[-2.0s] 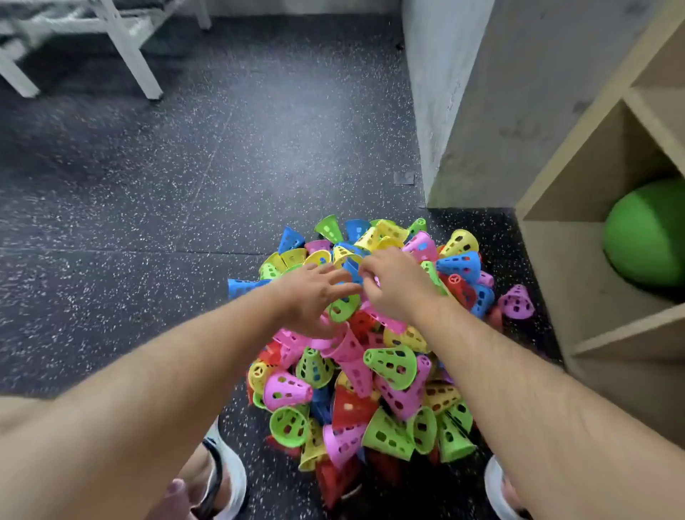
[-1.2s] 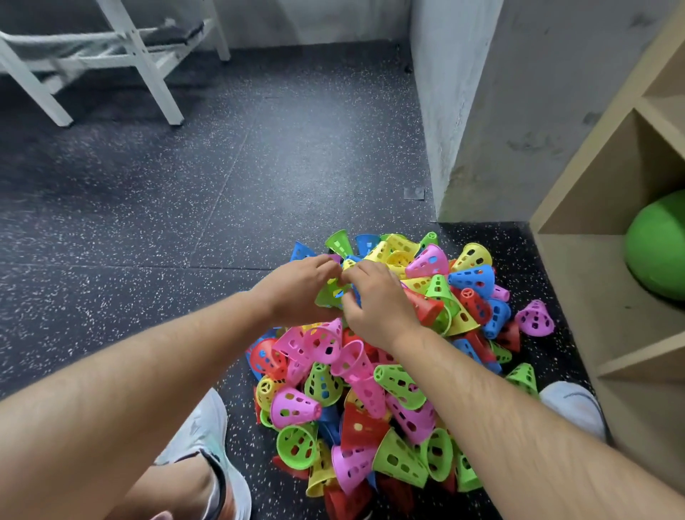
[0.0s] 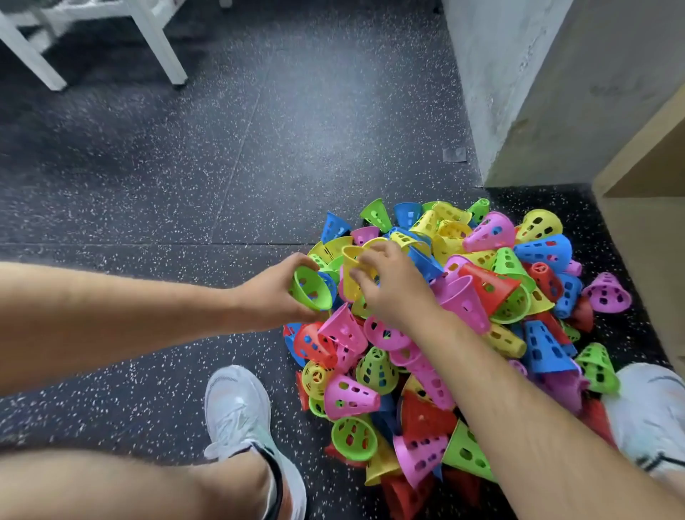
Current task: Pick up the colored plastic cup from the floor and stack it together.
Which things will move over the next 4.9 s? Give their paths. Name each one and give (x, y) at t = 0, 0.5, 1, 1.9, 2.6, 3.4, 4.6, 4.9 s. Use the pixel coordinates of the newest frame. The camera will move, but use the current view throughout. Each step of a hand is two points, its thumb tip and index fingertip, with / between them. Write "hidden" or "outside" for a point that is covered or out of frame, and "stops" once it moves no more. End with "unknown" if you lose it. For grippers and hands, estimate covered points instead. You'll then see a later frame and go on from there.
green plastic cup (base of nested stack): (310, 288) (319, 272) (327, 297) (343, 286) (368, 291) (380, 281) (398, 327) (394, 309)
yellow plastic cup: (354, 272) (332, 269) (335, 295) (352, 284) hidden hidden hidden hidden
pink plastic cup: (386, 331) (386, 330) (385, 329) (389, 263) (375, 288) (388, 283) hidden hidden
pink plastic cup: (463, 301) (463, 301) (463, 301) (463, 301) (444, 286) (417, 264) (409, 325) (406, 307)
green plastic cup: (470, 373) (470, 373) (470, 373) (470, 373) (470, 373) (470, 373) (484, 327) (461, 300)
left hand: (324, 316)/(319, 269) (334, 307)/(337, 245) (337, 332)/(342, 280) (362, 323)/(357, 265) (401, 325)/(383, 273) (416, 328)/(400, 267) (410, 367)/(415, 308) (415, 355)/(412, 292)
right hand: (351, 272)/(356, 269) (325, 300)/(335, 283) (389, 337)/(392, 331) (376, 273)/(398, 230) (419, 289)/(417, 265) (432, 260)/(431, 263) (481, 356)/(490, 307) (453, 316)/(479, 287)

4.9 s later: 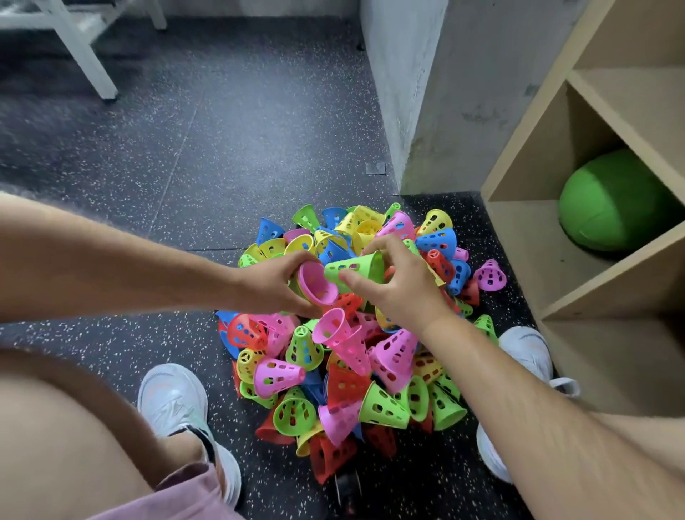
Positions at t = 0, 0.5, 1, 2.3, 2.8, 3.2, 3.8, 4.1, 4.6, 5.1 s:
green plastic cup (base of nested stack): (306, 284) (313, 270) (335, 274) (298, 264) (290, 267) (295, 261) (271, 260) (272, 268) (277, 264) (271, 257)
green plastic cup: (355, 270) (327, 268) (348, 271) hidden hidden hidden hidden hidden hidden hidden
red plastic cup: (390, 265) (390, 265) (388, 266) (309, 260) (301, 264) (305, 257) hidden hidden hidden hidden
blue plastic cup: hidden hidden hidden hidden (330, 260) (338, 220) (287, 247) (282, 263) (287, 259) hidden
blue plastic cup: hidden hidden hidden hidden hidden (315, 247) (315, 247) (311, 256) (315, 229) (269, 237)
left hand: (323, 318)/(322, 271) (336, 306)/(332, 255) (350, 305)/(350, 263) (317, 293)/(311, 253) (309, 294)/(301, 258) (314, 288)/(305, 254) (292, 286)/(284, 248) (291, 293)/(282, 258) (294, 289)/(285, 255) (289, 285)/(280, 249)
right hand: (341, 276)/(365, 257) (299, 276)/(315, 243) (379, 269)/(402, 249) (306, 253)/(312, 227) (339, 255)/(340, 254) (353, 225)/(353, 223) (307, 247)/(308, 241) (323, 257)/(331, 251) (333, 241)/(331, 243) (288, 253)/(284, 249)

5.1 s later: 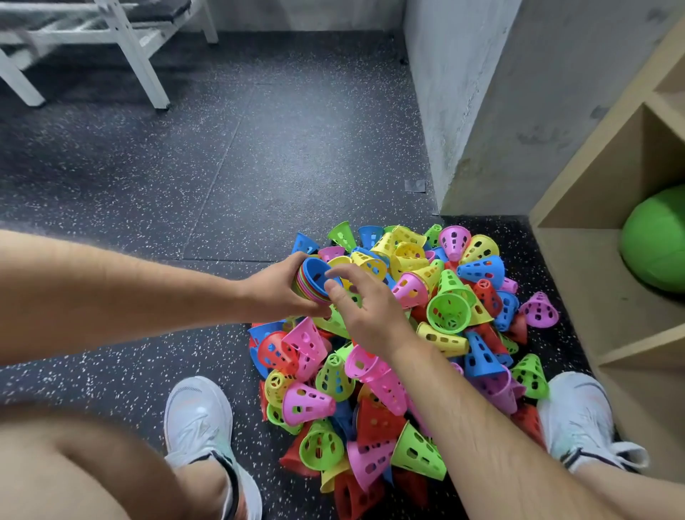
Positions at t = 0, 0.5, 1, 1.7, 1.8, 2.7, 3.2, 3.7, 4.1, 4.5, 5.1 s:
green plastic cup (base of nested stack): (310, 282) (297, 282) (306, 278) (324, 277) (331, 281) (343, 282) (325, 270) (318, 313) (320, 317) (358, 330) (346, 336)
blue plastic cup: (320, 277) (299, 265) (312, 262) hidden hidden hidden hidden hidden hidden hidden hidden
yellow plastic cup: (341, 268) (335, 270) (345, 249) (334, 273) (341, 276) (353, 278) hidden hidden hidden hidden hidden
pink plastic cup: (410, 289) (410, 289) (410, 289) (410, 289) (408, 289) (390, 285) (341, 256) (326, 307) (328, 312) hidden hidden
pink plastic cup: (364, 363) (364, 363) (364, 363) (364, 363) (364, 363) (364, 363) (364, 363) (363, 360) (373, 329) (366, 310) (353, 320)
left hand: (328, 314)/(320, 274) (315, 307)/(305, 272) (322, 305)/(312, 268) (340, 307)/(332, 272) (343, 310)/(337, 272) (357, 314)/(348, 277) (346, 301)/(331, 265) (326, 345)/(323, 303) (331, 350)/(324, 307) (376, 360)/(360, 319) (366, 364)/(344, 322)
right hand: (330, 283)/(326, 277) (341, 284)/(332, 273) (352, 257)/(350, 256) (354, 278)/(351, 266) (377, 277)/(378, 264) (398, 282)/(403, 284) (354, 259)/(350, 259) (367, 351)/(354, 338) (381, 336)/(381, 335) (383, 321)/(380, 318) (382, 389)/(380, 370)

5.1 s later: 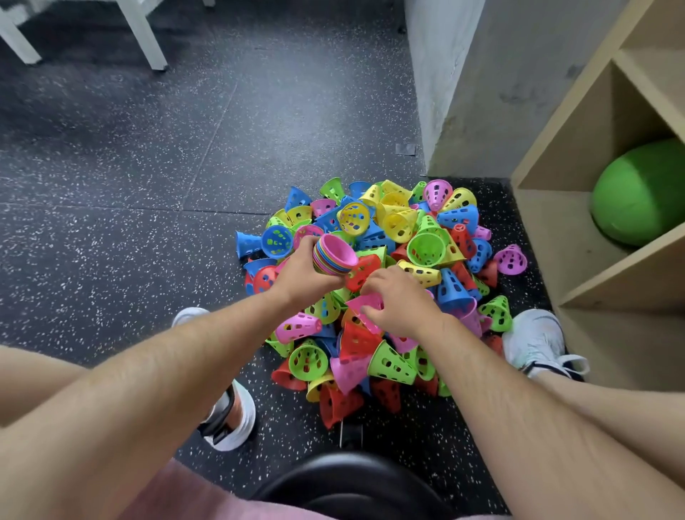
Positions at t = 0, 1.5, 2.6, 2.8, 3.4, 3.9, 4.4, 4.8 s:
green plastic cup (base of nested stack): (331, 258) (309, 264) (312, 265) (310, 267) (304, 272) (302, 271) (307, 271) (291, 265)
pink plastic cup: (365, 310) (317, 259) hidden hidden hidden hidden hidden hidden
red plastic cup: (363, 272) (345, 277) (324, 243) (317, 261) (313, 265) (311, 265) (316, 264) hidden
green plastic cup: hidden hidden hidden (368, 257) (368, 257) (353, 258) (313, 235) (297, 254)
left hand: (347, 281)/(329, 247) (326, 284)/(306, 255) (331, 287)/(312, 257) (328, 289)/(309, 258) (320, 293)/(301, 262) (318, 291)/(299, 260) (324, 292)/(305, 260) (309, 285)/(288, 259)
right hand: (360, 304)/(361, 291) (353, 281)/(332, 246) (315, 247)/(326, 223) (319, 255)/(323, 235) (346, 302)/(330, 266) (337, 269)/(353, 232) (309, 223)/(333, 216) (322, 243)/(328, 235)

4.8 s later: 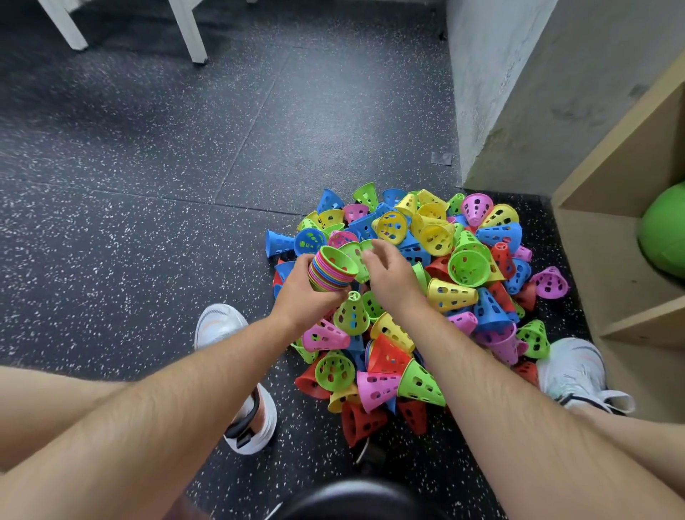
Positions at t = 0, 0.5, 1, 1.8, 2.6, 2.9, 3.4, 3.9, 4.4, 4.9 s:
green plastic cup (base of nested stack): (329, 272) (325, 275) (324, 270) (369, 271) (406, 278) (423, 283) (426, 279) (411, 277) (411, 280) (406, 284)
green plastic cup: (352, 314) (345, 313) (384, 263) (396, 249) (419, 267) (436, 272) (441, 268) hidden hidden hidden
green plastic cup: (469, 267) (469, 267) (469, 267) (469, 267) (469, 267) (469, 267) (474, 264) (438, 252) (420, 270) (415, 275)
yellow plastic cup: (451, 296) (451, 296) (451, 296) (451, 296) (451, 296) (451, 296) (451, 296) (451, 296) (451, 296) (433, 294)
left hand: (345, 295)/(325, 266) (344, 295)/(321, 268) (347, 289)/(322, 264) (382, 299)/(367, 262) (420, 304)/(403, 269) (439, 308)/(420, 273) (441, 305)/(423, 268) (426, 305)/(409, 268) (428, 306)/(411, 267) (423, 308)/(405, 271)
right hand: (364, 253)/(368, 243) (334, 318)/(343, 293) (372, 260)/(399, 250) (386, 254)/(391, 227) (456, 268)/(457, 251) (441, 295)/(456, 270) (462, 266)/(487, 261) (443, 245)/(453, 228) (436, 260)/(440, 245) (432, 304)/(426, 265)

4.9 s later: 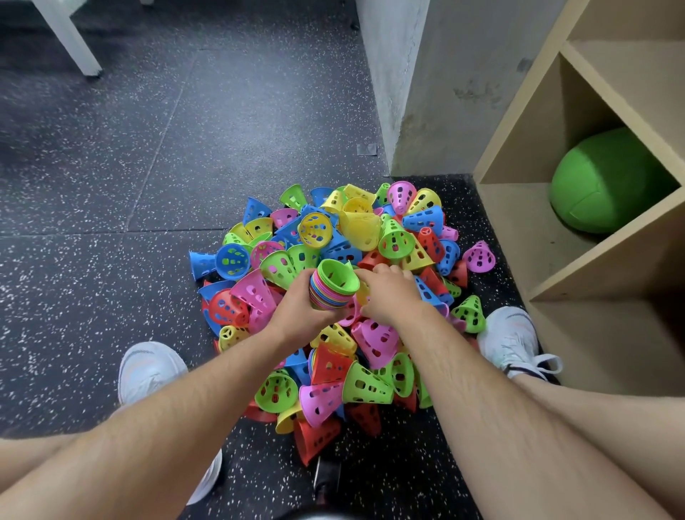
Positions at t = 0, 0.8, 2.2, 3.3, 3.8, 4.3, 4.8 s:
green plastic cup (base of nested stack): (331, 288) (316, 287) (312, 293) (329, 308) (327, 304) (319, 303) (312, 307)
green plastic cup: (339, 277) (322, 277) hidden hidden hidden hidden hidden
yellow plastic cup: (363, 292) (339, 260) (318, 284) hidden hidden hidden hidden
pink plastic cup: (348, 308) (348, 308) (337, 259) (339, 295) (338, 289) hidden hidden
pink plastic cup: (377, 342) (377, 342) (377, 342) (377, 317) (361, 257) (331, 288) (324, 291)
pink plastic cup: hidden hidden hidden (370, 350) (370, 350) (370, 350) (356, 333)
left hand: (351, 310)/(329, 274) (335, 312)/(314, 276) (330, 320)/(307, 280) (343, 340)/(326, 296) (342, 334)/(323, 293) (334, 335)/(314, 293) (327, 337)/(307, 296)
right hand: (365, 302)/(353, 263) (330, 256)/(349, 239) (348, 240)/(366, 234) (377, 333)/(382, 306) (348, 274)/(370, 234) (360, 320)/(358, 298) (355, 337)/(357, 322)

